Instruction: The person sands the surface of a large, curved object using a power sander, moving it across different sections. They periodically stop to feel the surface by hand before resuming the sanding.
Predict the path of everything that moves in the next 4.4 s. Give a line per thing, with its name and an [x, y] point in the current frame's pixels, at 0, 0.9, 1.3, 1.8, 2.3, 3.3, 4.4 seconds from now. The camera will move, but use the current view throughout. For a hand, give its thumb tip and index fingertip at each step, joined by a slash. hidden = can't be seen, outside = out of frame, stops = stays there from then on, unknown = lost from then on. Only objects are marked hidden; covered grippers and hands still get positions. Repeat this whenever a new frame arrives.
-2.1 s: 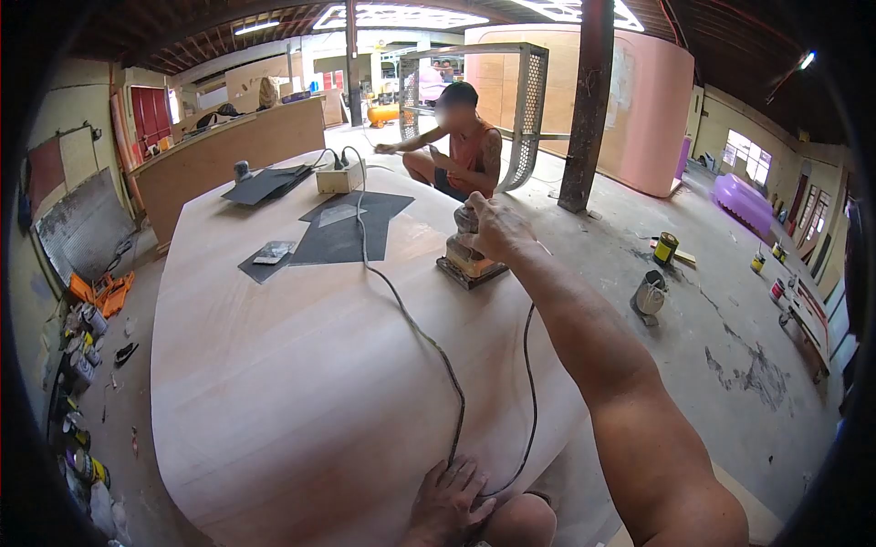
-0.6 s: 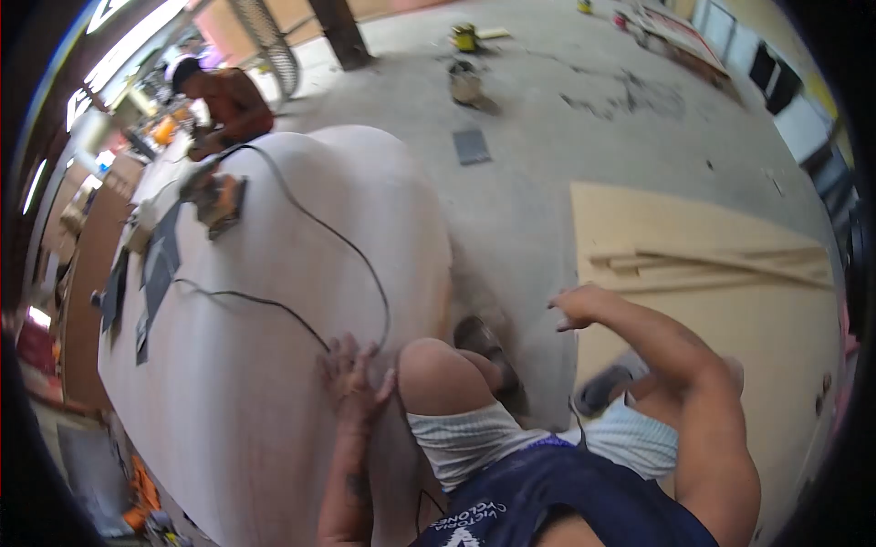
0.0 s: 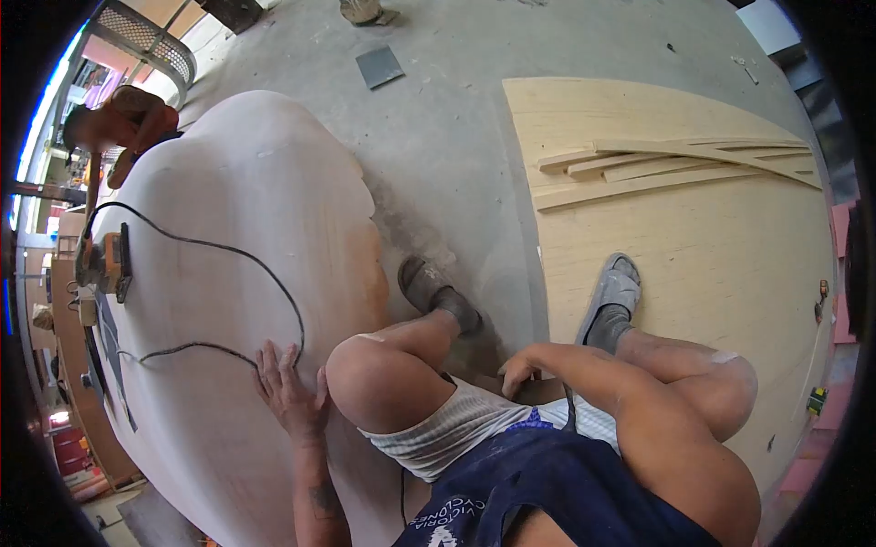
makeshift stool of yellow can with board top: [527, 394] [508, 387] [506, 370] hidden hidden hidden hidden
left hand: [319, 370]/[290, 346] [297, 372]/[289, 357] [318, 374]/[290, 347] [326, 376]/[297, 348] [321, 371]/[290, 347] [263, 529]/outside [308, 314]/[250, 302]
right hand: [504, 399]/[507, 396] [492, 398]/[495, 412] [488, 370]/[492, 380] unknown

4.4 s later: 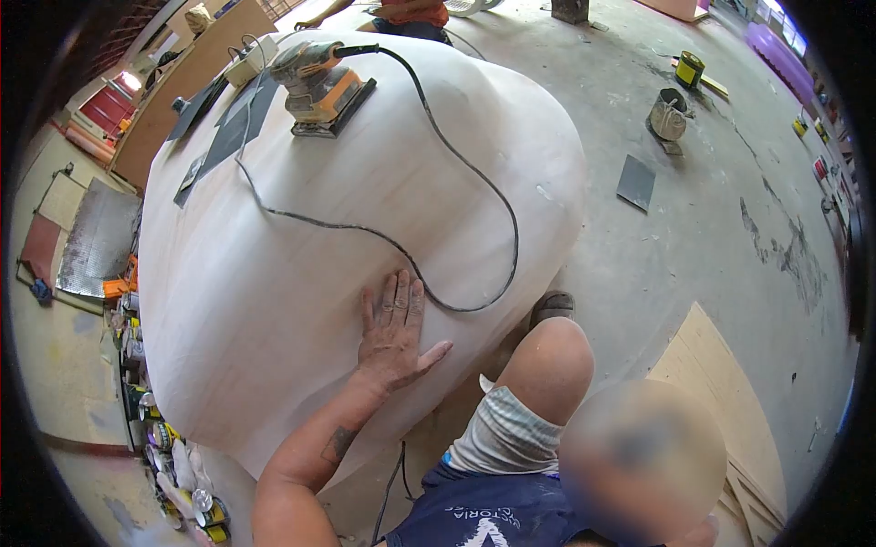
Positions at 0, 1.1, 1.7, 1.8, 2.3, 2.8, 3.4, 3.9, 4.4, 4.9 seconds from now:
left hand: [446, 346]/[413, 283] [425, 331]/[414, 290] [424, 332]/[408, 295] [428, 329]/[414, 288] [437, 323]/[424, 284] [434, 328]/[432, 281] [432, 321]/[428, 283] [424, 332]/[412, 304] [429, 335]/[417, 301] [430, 322]/[425, 281]

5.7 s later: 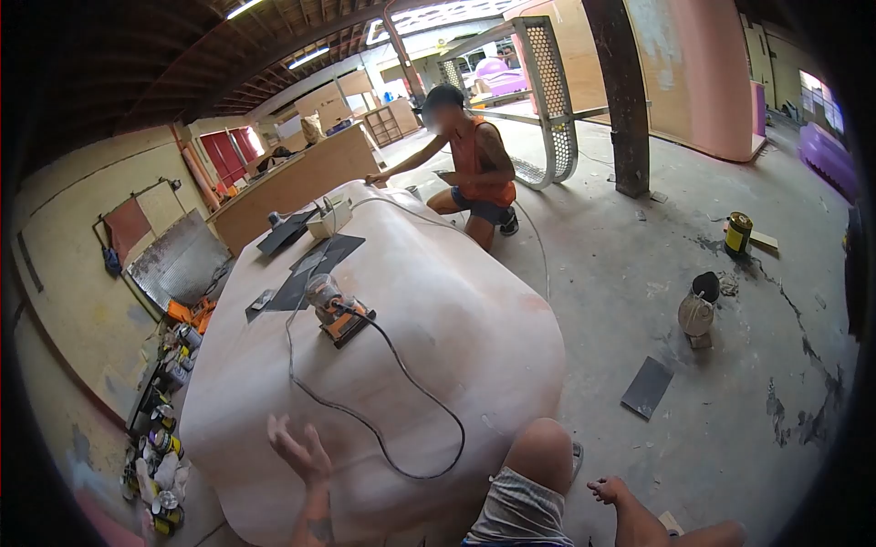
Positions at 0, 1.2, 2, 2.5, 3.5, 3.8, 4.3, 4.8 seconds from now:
orange and grey power sander: [337, 310] [338, 312] [339, 313] [341, 314] [336, 320] [345, 325] [348, 325] [351, 331]
left hand: [309, 427]/[283, 419] [341, 281]/[329, 286] [339, 280]/[327, 284] [335, 276]/[326, 280] [335, 312]/[323, 281] [349, 317]/[330, 292] [350, 312]/[333, 290] [350, 305]/[341, 282]
right hand: [586, 485]/[592, 489] [591, 493]/[598, 496] [587, 497]/[594, 501] [586, 498]/[594, 502] [603, 461]/[605, 466] [568, 400]/[569, 395] [483, 509]/[476, 494] [517, 527]/[514, 539]

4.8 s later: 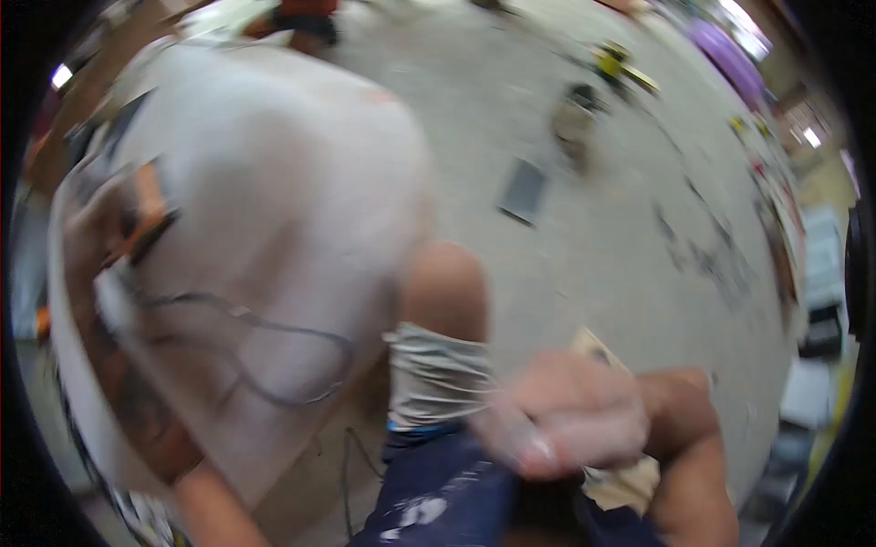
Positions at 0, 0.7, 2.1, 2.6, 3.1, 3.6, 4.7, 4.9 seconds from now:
orange and grey power sander: [134, 212] [133, 211] [315, 135] [559, 116] [536, 186] [528, 210] [538, 219] [543, 221]
left hand: [122, 174]/[111, 150] [116, 181]/[99, 157] [264, 326]/[219, 287] [275, 133]/[263, 82] [281, 124]/[261, 85] [265, 126]/[260, 84] [259, 108]/[231, 83] [258, 111]/[232, 81]
right hand: [545, 489]/[529, 489] outside/[566, 545] [358, 127]/[373, 120] [594, 136]/[571, 126] [562, 193]/[545, 181] [553, 222]/[525, 208] [562, 232]/[532, 220] [555, 237]/[519, 210]

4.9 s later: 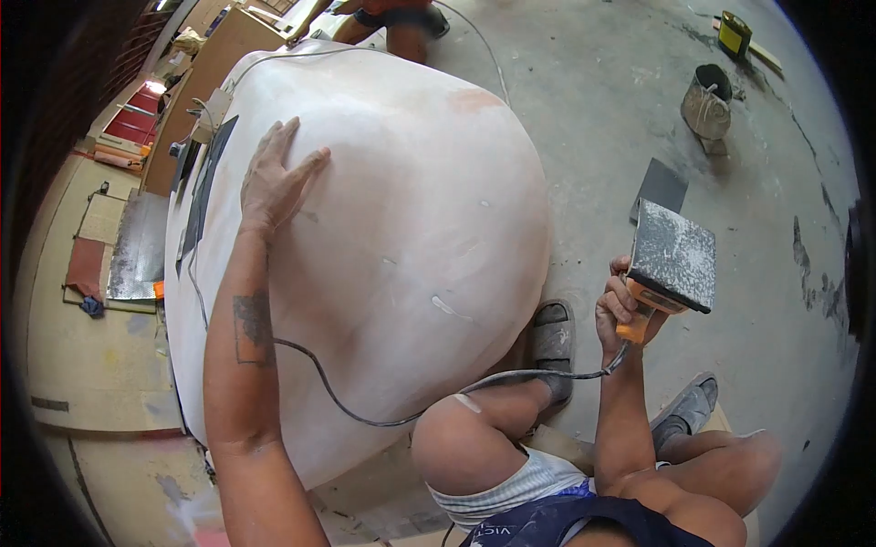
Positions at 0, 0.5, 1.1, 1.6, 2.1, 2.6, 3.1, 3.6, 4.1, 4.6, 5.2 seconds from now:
orange and grey power sander: [665, 271] [648, 221] [703, 205] [383, 208] [366, 208] [391, 215] [363, 204] [312, 194] [332, 233] [337, 246] [325, 234]
left hand: [323, 150]/[293, 118] [271, 166]/[250, 152] [246, 164]/[227, 159] [264, 165]/[244, 164] stops
right hand: [676, 293]/[639, 252] [705, 267]/[653, 218] [739, 251]/[698, 205] [413, 229]/[399, 153] [403, 238]/[364, 183] [422, 239]/[377, 190] [398, 227]/[359, 175] [347, 213]/[308, 157] [363, 258]/[337, 204] [365, 272]/[335, 233] [344, 226]/[321, 181]

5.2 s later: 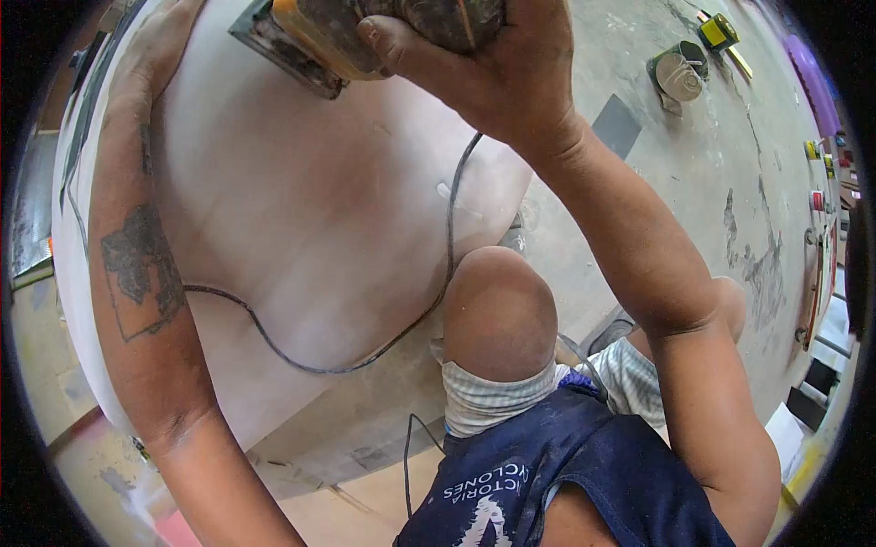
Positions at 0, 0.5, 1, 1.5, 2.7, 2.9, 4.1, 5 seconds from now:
orange and grey power sander: [356, 30] [352, 25] [364, 57] [364, 84] [390, 75] [328, 42] [378, 37] [413, 59]
right hand: [389, 29]/outside [385, 20]/outside [393, 62]/outside [387, 78]/outside [404, 65]/outside outside [396, 61]/outside [434, 90]/[455, 5]

